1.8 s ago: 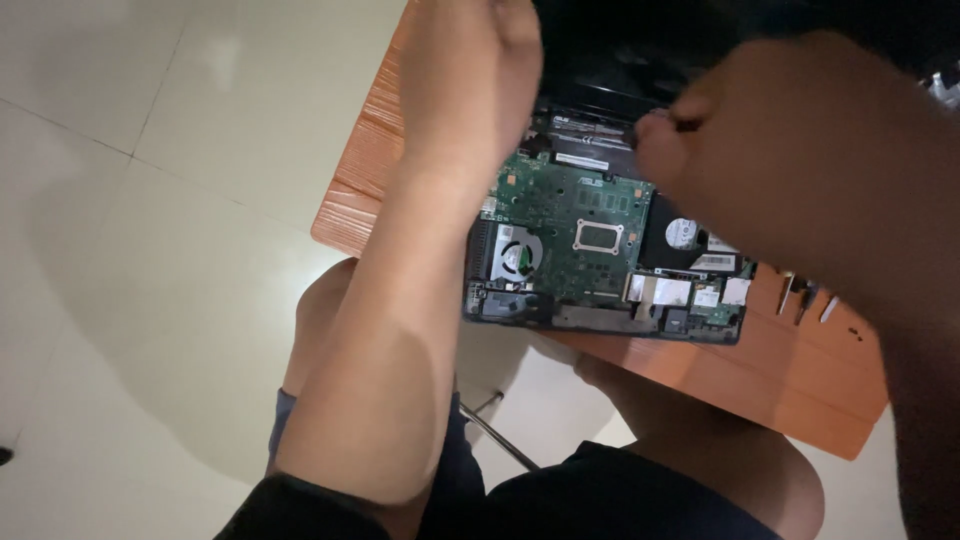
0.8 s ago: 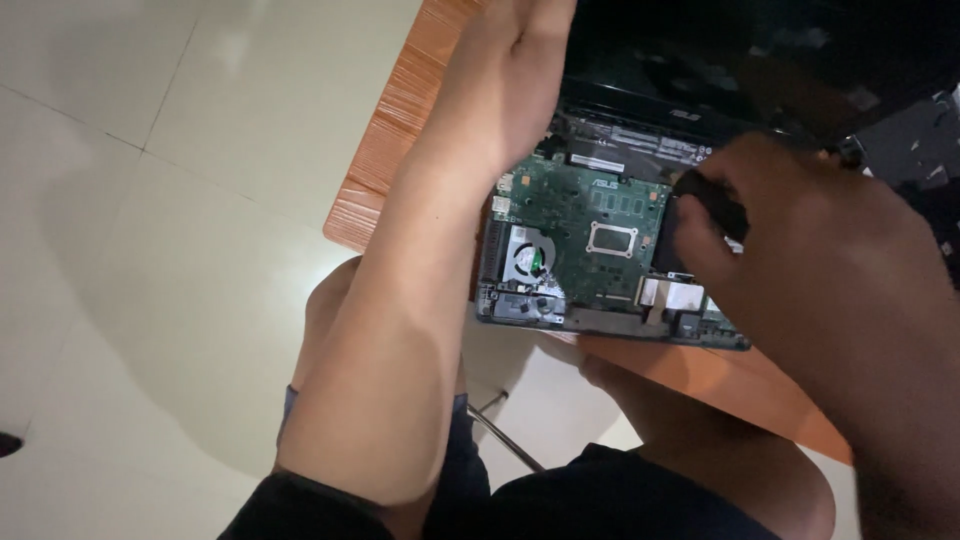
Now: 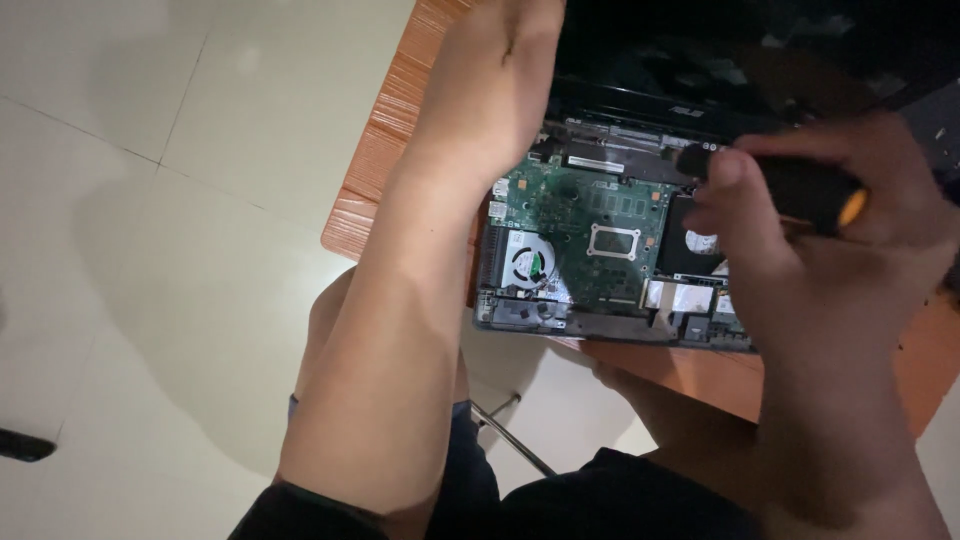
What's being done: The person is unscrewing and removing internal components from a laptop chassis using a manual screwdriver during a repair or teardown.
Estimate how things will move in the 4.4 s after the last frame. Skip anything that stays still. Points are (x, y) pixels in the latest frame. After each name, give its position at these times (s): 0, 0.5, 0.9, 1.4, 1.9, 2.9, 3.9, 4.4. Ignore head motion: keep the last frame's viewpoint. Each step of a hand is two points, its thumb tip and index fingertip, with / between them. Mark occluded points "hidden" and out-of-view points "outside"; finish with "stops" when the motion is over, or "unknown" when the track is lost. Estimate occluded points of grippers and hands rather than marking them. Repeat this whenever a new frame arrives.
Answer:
black and orange screwdriver: (713, 165) (686, 140) (687, 138) (650, 148) (643, 92) (635, 136) (635, 136) (628, 132)
opened black ASUS laptop: (642, 172) (627, 171) (625, 172) (585, 179) (595, 176) (575, 181) stops
left hand: outside/(533, 55) outside/(563, 37) (548, 2)/(559, 31) (549, 6)/(549, 42) (546, 9)/(549, 47) (537, 16)/(534, 54) (539, 12)/(537, 55) (546, 55)/(541, 52)
right hand: (711, 151)/(756, 148) (645, 106)/(689, 115) (634, 104)/(676, 114) (590, 105)/(650, 137) (587, 48)/(662, 92) (585, 81)/(622, 125) (582, 74)/(622, 126) (570, 73)/(620, 129)

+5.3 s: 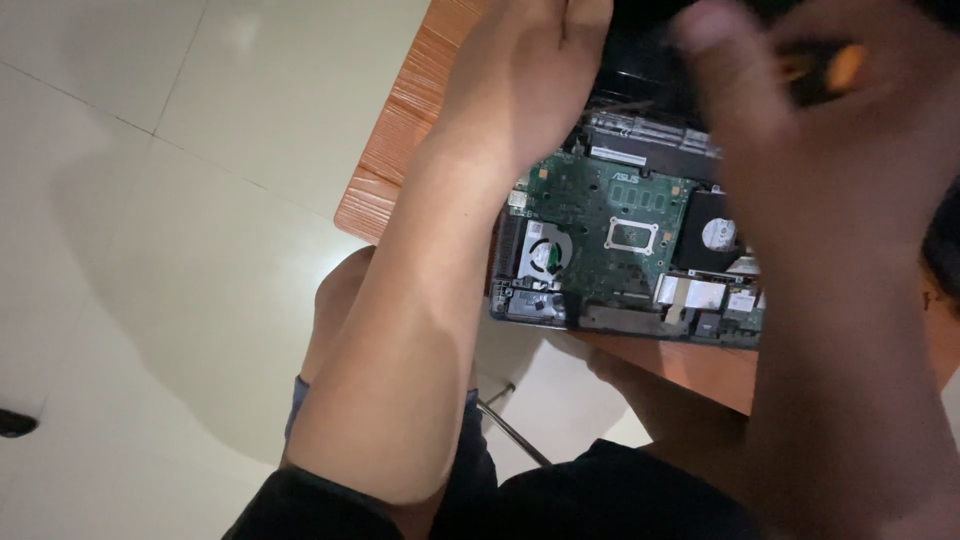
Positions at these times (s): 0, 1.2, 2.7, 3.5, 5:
black and orange screwdriver: (773, 78) (749, 103) (647, 71) (629, 72) hidden
opened black ASUS laptop: (660, 168) (665, 166) (609, 181) stops
left hand: outside/(589, 5) (521, 111)/(556, 127) (557, 103)/(538, 118) (546, 95)/(539, 113) (534, 94)/(553, 101)
right hand: (703, 18)/(785, 49) (793, 87)/(795, 90) (591, 47)/(667, 5) (577, 52)/(642, 42) unknown

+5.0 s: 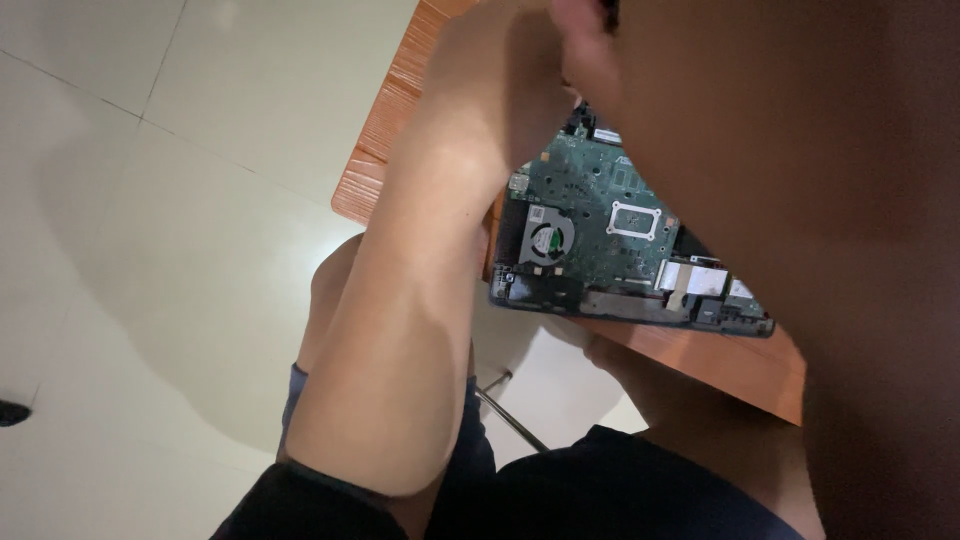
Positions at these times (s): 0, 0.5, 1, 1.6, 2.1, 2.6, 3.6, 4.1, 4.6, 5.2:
black and orange screwdriver: hidden hidden (688, 52) (797, 264) (788, 260) (790, 249) (812, 125) (796, 142) (771, 107) (741, 108)
opened black ASUS laptop: (612, 168) (593, 181) (647, 159) (683, 153) (689, 149) (689, 143) (698, 139) (733, 105) (747, 71) (718, 74)
left hand: (540, 75)/(560, 83) (556, 61)/(568, 51) (561, 99)/(556, 122) (515, 99)/(545, 109) (547, 96)/(521, 108) (535, 92)/(525, 89) (587, 44)/(525, 68) outside outside outside

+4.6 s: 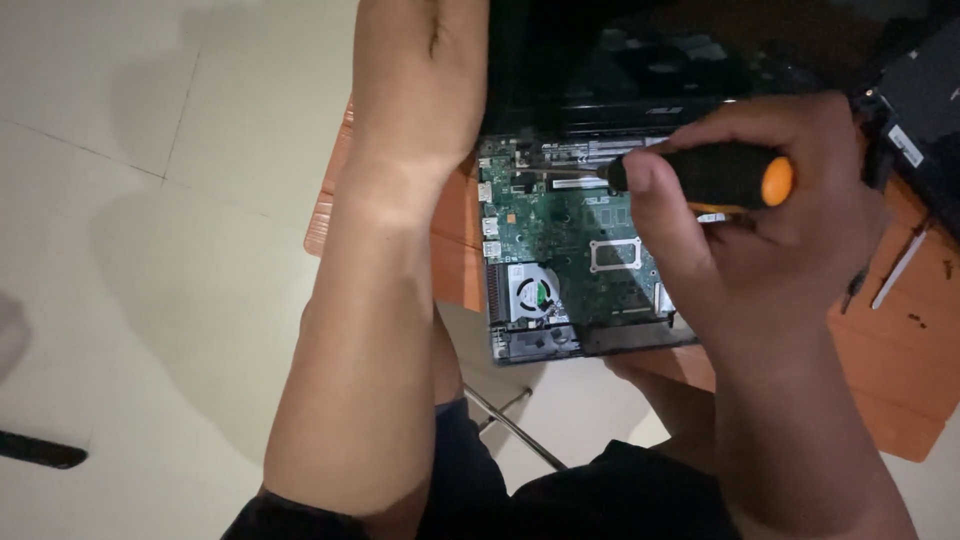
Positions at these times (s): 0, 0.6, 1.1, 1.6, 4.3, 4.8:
black and orange screwdriver: (660, 171) (635, 175) (627, 198) (626, 229) (607, 199) (599, 222)
opened black ASUS laptop: (630, 143) (604, 150) (625, 163) (639, 170) hidden hidden
left hand: outside/(426, 13) outside/(429, 27) outside/(438, 35) outside/(449, 36) unknown
right hand: (635, 152)/(694, 140) (611, 160)/(668, 143) (618, 204)/(661, 178) (628, 252)/(642, 214) (712, 266)/(632, 189) (665, 304)/(615, 221)

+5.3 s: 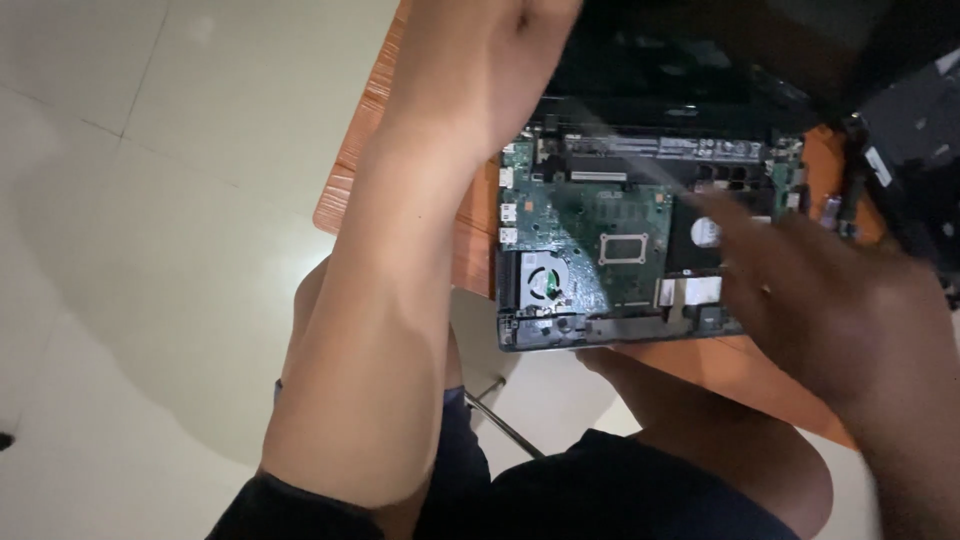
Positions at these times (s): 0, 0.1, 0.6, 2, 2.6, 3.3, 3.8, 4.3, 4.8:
black and orange screwdriver: (690, 195) (789, 199) (797, 267) (661, 276) (663, 262) (669, 240) (672, 244) (679, 254) (673, 253)
left hand: outside/(511, 21) (570, 23)/(540, 36) (516, 137)/(507, 115) (523, 144)/(497, 125) (530, 157)/(489, 110) stops
right hand: (764, 259)/(718, 199) (796, 279)/(799, 217) (789, 300)/(790, 267) (665, 299)/(682, 278) (669, 292)/(691, 272) (718, 249)/(684, 246) (720, 249)/(684, 249) (724, 260)/(698, 265) (715, 262)/(688, 259)

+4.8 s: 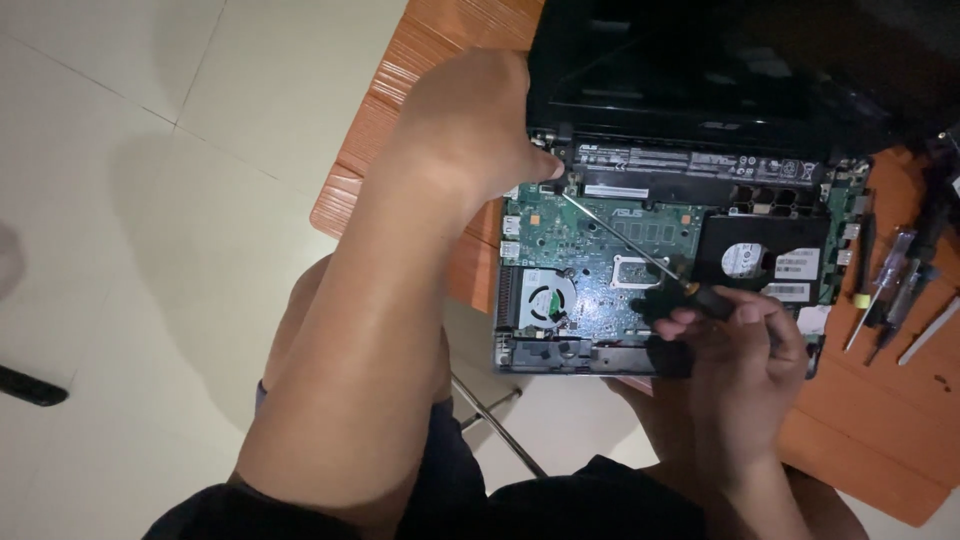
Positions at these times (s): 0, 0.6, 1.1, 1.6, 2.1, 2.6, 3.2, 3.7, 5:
black and orange screwdriver: (698, 293) (702, 295) (701, 296) (696, 297) (694, 296) (692, 299) (690, 297) (688, 298) (642, 325)
right hand: (746, 307)/(716, 301) (750, 309)/(721, 305) (749, 309)/(720, 308) (746, 309)/(718, 305) (742, 312)/(716, 306) (740, 310)/(713, 306) (737, 309)/(710, 304) (737, 311)/(712, 307) (628, 350)/(663, 320)

